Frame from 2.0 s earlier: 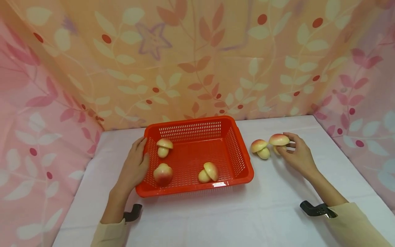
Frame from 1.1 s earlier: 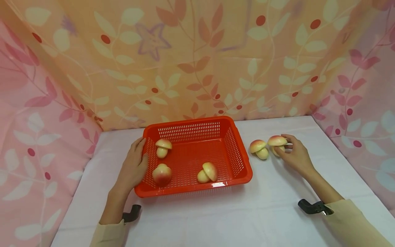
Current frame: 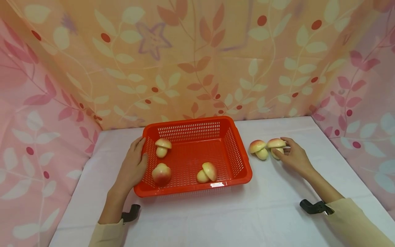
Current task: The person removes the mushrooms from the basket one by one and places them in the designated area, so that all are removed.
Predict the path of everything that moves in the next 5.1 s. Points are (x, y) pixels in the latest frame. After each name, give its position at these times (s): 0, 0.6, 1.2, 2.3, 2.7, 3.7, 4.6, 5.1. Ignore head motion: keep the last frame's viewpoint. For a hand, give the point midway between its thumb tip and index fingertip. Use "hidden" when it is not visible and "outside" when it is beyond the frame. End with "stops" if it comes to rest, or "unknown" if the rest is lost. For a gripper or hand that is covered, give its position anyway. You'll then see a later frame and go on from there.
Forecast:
right hand: (278, 145) (278, 145) (280, 144) (264, 142) (256, 141) (231, 145) (203, 152) (184, 156)

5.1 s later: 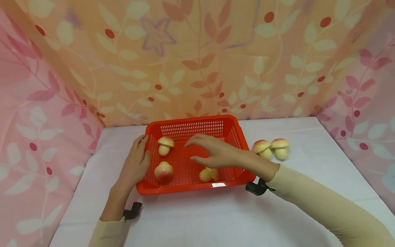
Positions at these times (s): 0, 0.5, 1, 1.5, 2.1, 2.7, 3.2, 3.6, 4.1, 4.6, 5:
red-capped toy mushroom: (164, 173) (164, 173) (164, 173) (164, 173) (164, 173) (164, 169) (164, 169) (165, 168) (165, 167) (170, 164) (174, 160)
right hand: (187, 155) (177, 157) (169, 159) (164, 166) (160, 171) (161, 171) (161, 171) (162, 171) (161, 170) (166, 167) (169, 162)

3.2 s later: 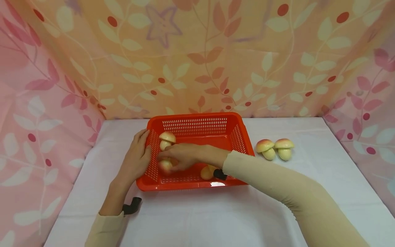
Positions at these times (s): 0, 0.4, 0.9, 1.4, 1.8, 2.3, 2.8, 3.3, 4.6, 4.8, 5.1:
red-capped toy mushroom: (165, 166) (167, 165) (166, 164) (172, 161) (175, 157) (181, 150) (184, 150) (191, 151) (208, 149) (212, 147) (217, 144)
right hand: (162, 167) (163, 168) (162, 166) (167, 163) (170, 159) (178, 153) (181, 152) (188, 153) (207, 151) (210, 149) (216, 145)

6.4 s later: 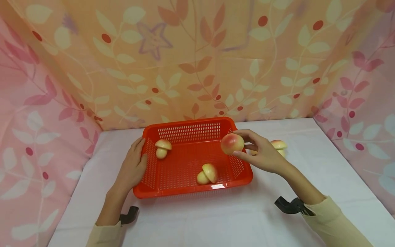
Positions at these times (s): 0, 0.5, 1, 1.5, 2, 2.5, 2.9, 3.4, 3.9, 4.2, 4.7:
red-capped toy mushroom: (232, 144) (240, 143) (255, 143) (265, 145) (269, 151) (272, 158) (272, 161) (273, 166) stops
right hand: (233, 144) (242, 142) (257, 141) (267, 144) (271, 149) (273, 156) (274, 159) (275, 164) stops

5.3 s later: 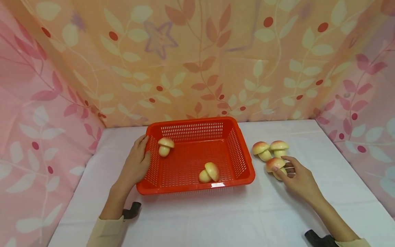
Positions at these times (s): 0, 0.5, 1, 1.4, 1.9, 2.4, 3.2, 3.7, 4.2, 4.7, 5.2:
right hand: (278, 165) (278, 166) (280, 162) (279, 157) (268, 152) (257, 149) (232, 143) (218, 142) (208, 141) (198, 134) (186, 133)

